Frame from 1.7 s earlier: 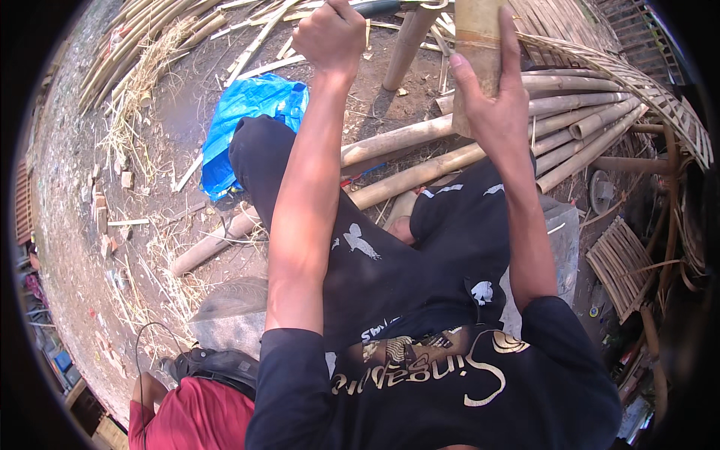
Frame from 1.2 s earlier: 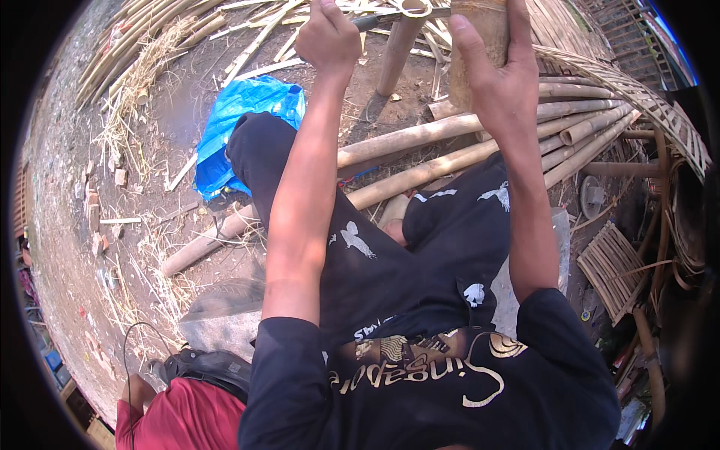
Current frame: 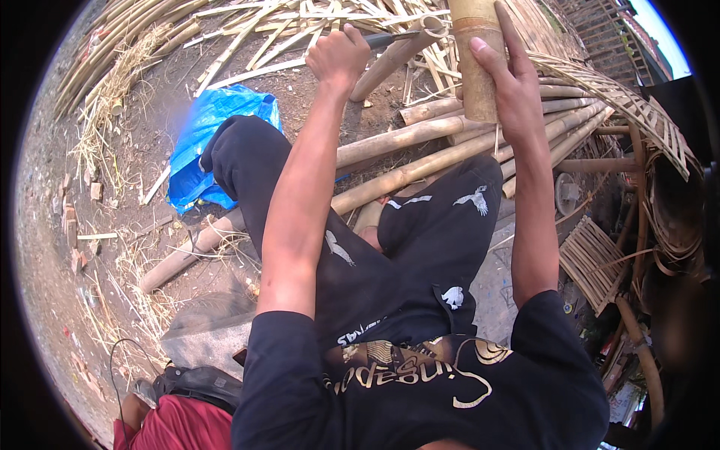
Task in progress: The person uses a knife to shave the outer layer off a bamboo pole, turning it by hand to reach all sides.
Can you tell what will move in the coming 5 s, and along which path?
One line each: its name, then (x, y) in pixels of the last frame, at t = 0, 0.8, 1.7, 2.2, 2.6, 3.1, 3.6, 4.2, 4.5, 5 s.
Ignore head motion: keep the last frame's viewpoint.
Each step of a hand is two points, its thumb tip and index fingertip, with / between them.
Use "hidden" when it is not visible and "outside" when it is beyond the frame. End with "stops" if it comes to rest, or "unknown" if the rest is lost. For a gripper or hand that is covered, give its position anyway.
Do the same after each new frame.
long knife with dark handle: (403, 36) (397, 35) (410, 37) (392, 39) (383, 36) (384, 40) (374, 35) (364, 24) (355, 24) (362, 31)
short thick yellowish bamboo club: (475, 17) (583, 37) (466, 28) (458, 44) (674, 110) (461, 48) (456, 45) (443, 37) (432, 34) (544, 14)
hollow brownish bamboo pole section: (391, 61) (394, 56) (399, 59) (387, 59) (382, 58) (382, 63) (384, 60) (380, 50) (369, 50) (372, 55)
left hand: (354, 27)/(345, 45) (346, 26)/(336, 41) (372, 34)/(354, 47) (354, 54)/(344, 50) (339, 54)/(335, 53) (355, 61)/(344, 50) (315, 27)/(312, 40) (269, 33)/(292, 33) (273, 30)/(286, 44) (286, 33)/(294, 47)
right hand: (476, 44)/(495, 9) (570, 82)/(592, 50) (444, 98)/(477, 63) (439, 141)/(478, 96) (579, 94)/(662, 116) (442, 149)/(474, 103) (428, 145)/(462, 98) (417, 132)/(452, 80) (417, 135)/(449, 83) (517, 99)/(563, 53)

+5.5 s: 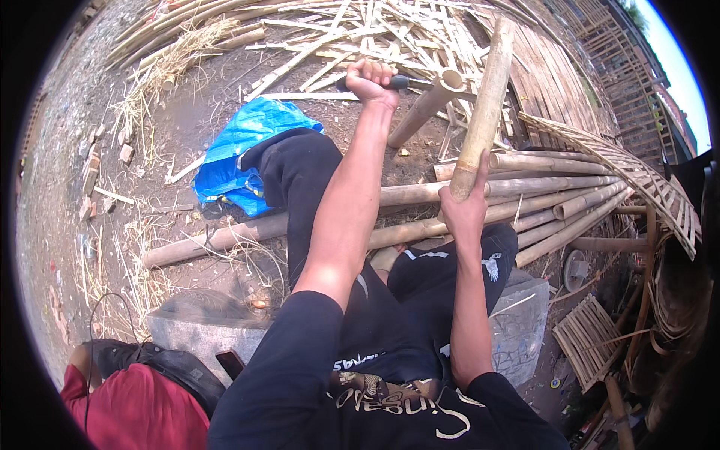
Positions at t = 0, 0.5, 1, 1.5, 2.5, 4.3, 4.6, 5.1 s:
long knife with dark handle: (423, 85) (435, 87) (440, 104) (433, 98) (437, 94) (457, 110) (452, 120) (464, 125)
short thick yellowish bamboo club: (488, 103) (498, 109) (504, 113) (571, 121) (541, 121) (566, 52) (465, 97) (650, 138)
hollow brownish bamboo pole section: (421, 112) (426, 117) (434, 122) (428, 119) (429, 117) (449, 122) (443, 133) (452, 132)
left hand: (362, 60)/(366, 76) (377, 62)/(373, 77) (413, 120)/(388, 109) (386, 83)/(378, 98) (383, 70)/(378, 73) (413, 77)/(399, 80) (418, 88)/(404, 86) (422, 88)/(414, 100)
right hand: (453, 189)/(493, 154) (451, 195)/(491, 163) (453, 201)/(495, 171) (517, 190)/(566, 170) (484, 192)/(529, 170) (512, 127)/(588, 96) (454, 170)/(485, 127) (587, 183)/(650, 173)

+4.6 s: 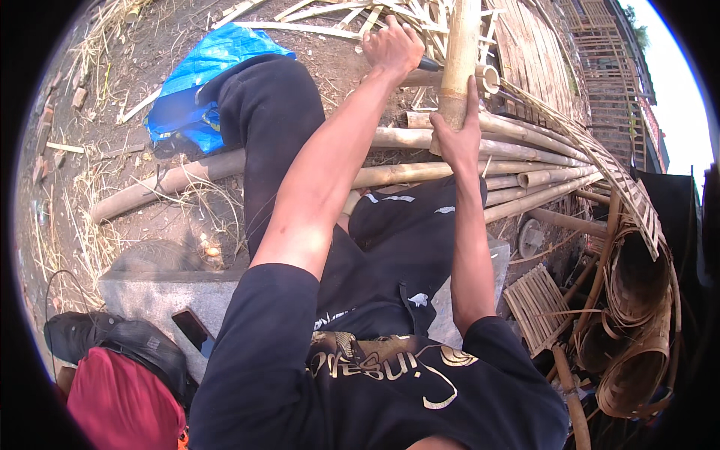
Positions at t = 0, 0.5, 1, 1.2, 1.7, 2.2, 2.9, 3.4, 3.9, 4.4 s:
long knife with dark handle: (439, 66) (451, 73) (453, 74) (427, 55) (427, 45) (428, 44) (447, 67) (416, 44) (428, 51) (422, 58)
short thick yellowish bamboo club: (462, 45) (650, 135) (515, 87) (502, 77) (496, 63) (498, 74) (499, 89) (543, 88) (498, 71) (486, 68)
hollow brownish bamboo pole section: (428, 78) (437, 78) (436, 80) (425, 70) (426, 61) (421, 61) (437, 75) (418, 61) (423, 67) (421, 72)
left hand: (409, 29)/(392, 25) (413, 29)/(400, 41) (415, 18)/(398, 28) (383, 4)/(372, 18) (384, 47)/(377, 39) (380, 44)/(369, 35) (390, 42)/(362, 45) (371, 52)/(363, 49) (391, 62)/(374, 38) (389, 68)/(376, 50)
right hand: (439, 115)/(477, 78) (585, 154)/(642, 164) (476, 137)/(515, 118) (459, 123)/(504, 103) (465, 106)/(506, 81) unknown

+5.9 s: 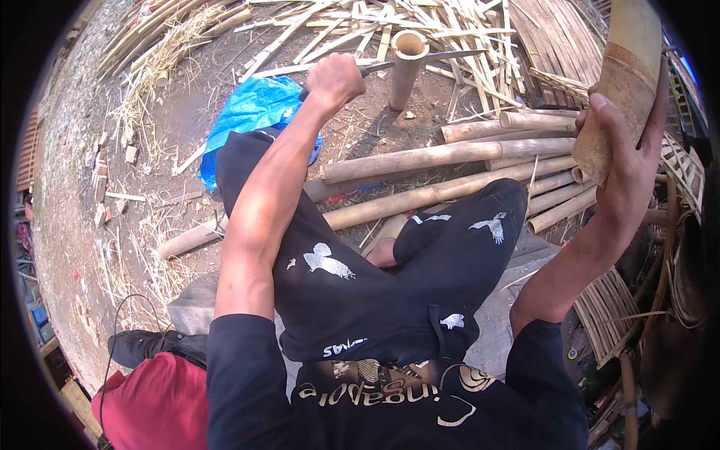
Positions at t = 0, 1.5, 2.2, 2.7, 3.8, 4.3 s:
long knife with dark handle: (385, 65) (403, 39) (396, 38) (441, 31) (461, 34) (443, 30)
short thick yellowish bamboo club: (632, 39) (480, 56) (479, 136) (523, 54) (537, 56) (461, 20)
hollow brownish bamboo pole section: (405, 74) (415, 64) (374, 29) (440, 58) (444, 60) (437, 63)
left hand: (350, 78)/(343, 75) (369, 47)/(363, 42) (415, 45)/(412, 49) (433, 53)/(415, 43) (442, 40)/(424, 36) outside
right hand: (589, 94)/(632, 59) (475, 115)/(519, 74) (451, 180)/(452, 178) (492, 128)/(518, 96) (533, 88)/(529, 92) (495, 91)/(517, 78)

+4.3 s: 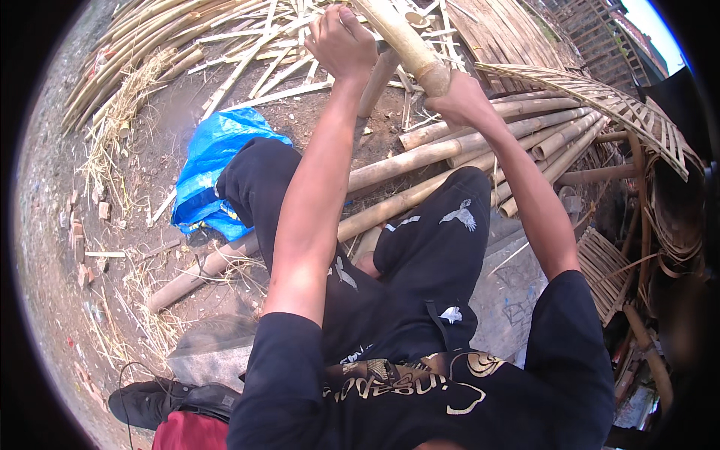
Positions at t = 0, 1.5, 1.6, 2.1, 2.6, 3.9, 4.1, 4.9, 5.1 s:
long knife with dark handle: (381, 45) (402, 84) (389, 77) (377, 49) (378, 54) (375, 71) (380, 67) (399, 43) (399, 45)
short thick yellowish bamboo club: (396, 32) (420, 65) (404, 55) (457, 10) (393, 31) (387, 63) (392, 58) outside (422, 51)
hollow brownish bamboo pole section: (380, 77) (392, 102) (382, 99) (378, 70) (377, 80) (373, 87) (376, 86) (394, 57) (396, 66)
left hand: (345, 13)/(347, 16) (397, 77)/(376, 79) (384, 72)/(360, 80) (343, 42)/(336, 63) (350, 49)/(342, 59) (355, 57)/(351, 70) (361, 50)/(354, 65) (356, 38)/(353, 56) (359, 39)/(358, 57)
right hand: (438, 91)/(456, 74) (404, 134)/(417, 137) (397, 124)/(412, 126) (423, 40)/(435, 38) (417, 94)/(430, 88) (402, 130)/(421, 114) (403, 124)/(419, 118) outside (433, 99)/(443, 95)

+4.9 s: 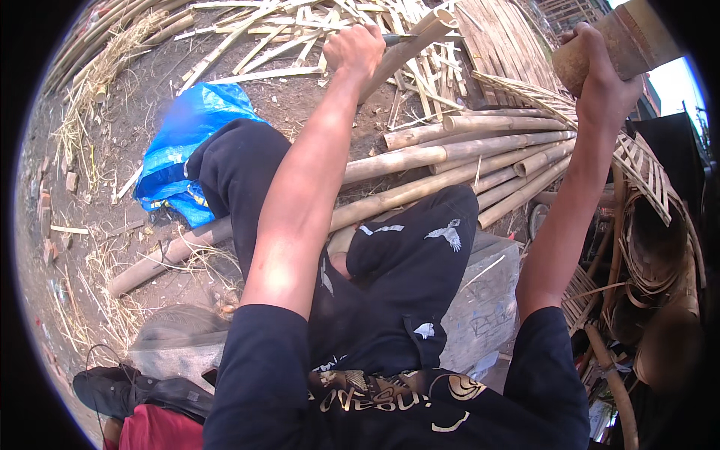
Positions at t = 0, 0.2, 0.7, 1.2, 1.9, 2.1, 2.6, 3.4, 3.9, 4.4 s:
long knife with dark handle: (409, 38) (409, 41) (415, 54) (398, 86) (399, 83) (374, 67) (375, 56) (331, 70) (351, 81) (346, 74)
short thick yellowish bamboo club: (641, 36) (435, 53) (494, 32) (415, 74) (631, 170) (578, 129) (451, 73) (408, 42) (427, 53) hidden
hollow brownish bamboo pole section: (402, 52) (401, 62) (417, 59) (440, 75) (393, 95) (381, 84) (386, 76) (354, 76) (370, 83) (363, 82)
left hand: (366, 25)/(356, 43) (369, 26)/(362, 45) (367, 34)/(362, 47) (365, 57)/(365, 73) (367, 35)/(353, 57) (334, 27)/(319, 44) (328, 28)/(313, 43) (306, 96)/(285, 86) (327, 97)/(311, 94) (318, 94)/(306, 91)
right hand: (565, 26)/(568, 26) (438, 106)/(446, 102) (472, 85)/(488, 71) (409, 144)/(415, 145) (596, 201)/(605, 180) unknown

